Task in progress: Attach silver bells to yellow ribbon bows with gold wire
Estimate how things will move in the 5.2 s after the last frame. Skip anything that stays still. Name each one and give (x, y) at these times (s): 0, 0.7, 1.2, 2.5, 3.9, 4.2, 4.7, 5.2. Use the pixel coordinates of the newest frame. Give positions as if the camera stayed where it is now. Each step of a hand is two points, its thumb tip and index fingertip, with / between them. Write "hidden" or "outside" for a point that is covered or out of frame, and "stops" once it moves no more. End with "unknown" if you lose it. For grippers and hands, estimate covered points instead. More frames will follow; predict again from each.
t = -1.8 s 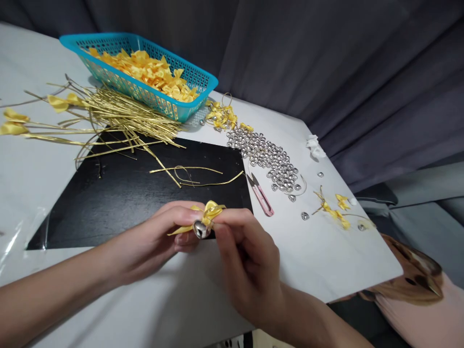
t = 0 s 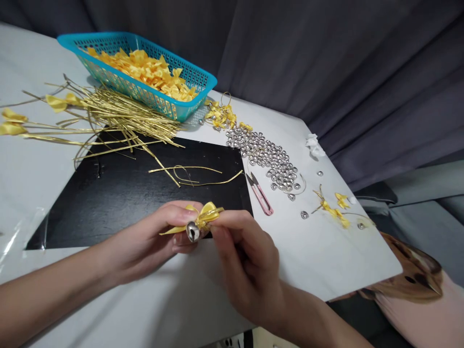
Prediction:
gold wire: (216, 213) (215, 209) (214, 213) (214, 219) (224, 218) (227, 218) (224, 215) (224, 213)
left hand: (203, 216)/(198, 224) (203, 218)/(199, 229) (207, 221)/(201, 223) (203, 220)/(192, 236) (211, 218)/(200, 234) (212, 226)/(198, 236) (208, 213)/(197, 227) (210, 209)/(197, 224)
right hand: (217, 231)/(203, 234) (216, 231)/(202, 234) (214, 235)/(202, 230) (218, 235)/(219, 201) (217, 233)/(216, 216) (213, 232)/(214, 217) (213, 224)/(216, 216) (216, 226)/(227, 230)

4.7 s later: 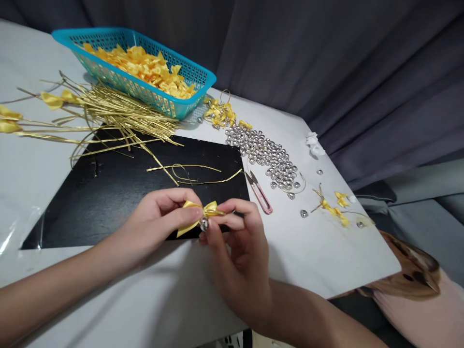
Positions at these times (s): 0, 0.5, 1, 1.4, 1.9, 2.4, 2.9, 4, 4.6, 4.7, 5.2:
yellow ribbon bow with silver bell: (202, 215) (203, 215) (199, 210) (203, 219) (201, 210) (197, 207) (202, 209) (204, 212) (205, 211) (205, 212) (209, 208)
gold wire: (223, 214) (222, 212) (215, 218) (222, 217) (215, 212) (210, 213) (210, 209) (214, 196) (228, 201) (228, 200) (222, 215)
left hand: (207, 212)/(195, 226) (208, 208)/(196, 223) (203, 205)/(184, 223) (209, 211)/(197, 225) (205, 202)/(184, 218) (203, 201)/(183, 212) (205, 200)/(193, 214) (208, 205)/(197, 220) (209, 204)/(200, 221) (209, 204)/(199, 219) (212, 200)/(203, 221)
right hand: (212, 223)/(214, 215) (215, 225)/(226, 229) (213, 246)/(218, 239) (212, 238)/(220, 236) (228, 198)/(226, 204) (199, 194)/(200, 197) (198, 180)/(196, 190) (223, 163)/(222, 174) (247, 158)/(245, 173) (249, 160)/(247, 173) (234, 194)/(229, 207)

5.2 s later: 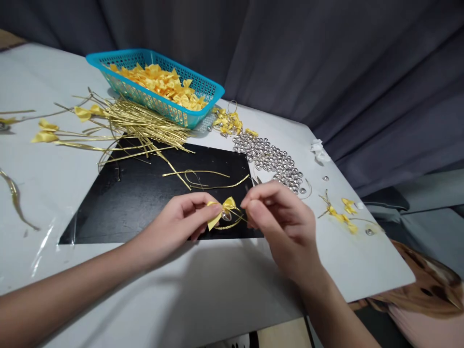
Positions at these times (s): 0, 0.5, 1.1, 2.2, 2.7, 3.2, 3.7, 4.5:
yellow ribbon bow with silver bell: (222, 211) (222, 210) (226, 207) (226, 208) (222, 201) (226, 204) stops
gold wire: (236, 217) (234, 206) (239, 196) (231, 203) (227, 191) (231, 189) (234, 193) (235, 194)
left hand: (224, 203)/(216, 222) (221, 205)/(224, 225) (223, 207)/(226, 201) (226, 213)/(221, 199) (226, 208)/(220, 200) (231, 219)/(229, 212) (225, 209)/(227, 213) (222, 207)/(223, 208)
right hand: (247, 198)/(243, 209) (238, 220)/(231, 227) (236, 218)/(231, 222) (237, 207)/(234, 218) (232, 203)/(226, 211) (255, 203)/(245, 208) (242, 208)/(233, 204) (245, 213)/(239, 217)

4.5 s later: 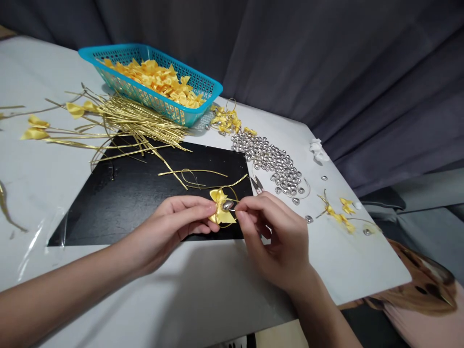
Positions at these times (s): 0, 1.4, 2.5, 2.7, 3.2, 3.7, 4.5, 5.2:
gold wire: (232, 194) (232, 195) (230, 195) (229, 195) (227, 193) (225, 194) (225, 192) (228, 207)
right hand: (242, 214)/(236, 218) (235, 214)/(233, 216) (235, 212)/(232, 218) (233, 210)/(231, 215) (231, 208)/(230, 213) (228, 205)/(228, 210) (234, 211)/(230, 217) (248, 213)/(246, 220)

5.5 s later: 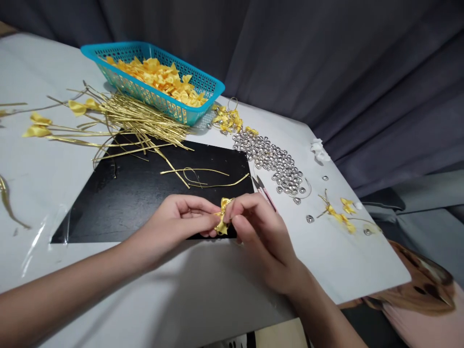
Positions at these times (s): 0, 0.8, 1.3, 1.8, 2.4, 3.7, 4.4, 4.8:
yellow ribbon bow with silver bell: (223, 216) (223, 210) stops
gold wire: (230, 203) (237, 210) (236, 211) (235, 209) (236, 204) (232, 208) (235, 200) (236, 199)
left hand: (225, 218)/(226, 223) (222, 209)/(221, 217) (221, 203)/(222, 213) (223, 204)/(222, 214) stops

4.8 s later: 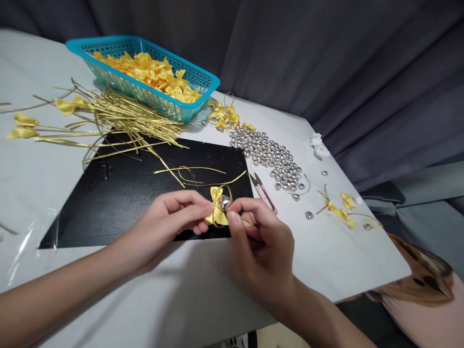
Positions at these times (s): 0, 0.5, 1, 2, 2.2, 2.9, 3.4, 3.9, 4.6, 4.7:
gold wire: (231, 198) (229, 199) (233, 199) (235, 201) (234, 198) (234, 198) (234, 198) (235, 200) (239, 206) (240, 214)
right hand: (231, 215)/(228, 219) (232, 212)/(229, 218) (234, 216)/(229, 219) (232, 216)/(227, 221) (232, 214)/(228, 219) (229, 215)/(228, 218) (231, 215)/(228, 219) (231, 215)/(230, 219) (259, 204)/(253, 210) (253, 214)/(248, 220)

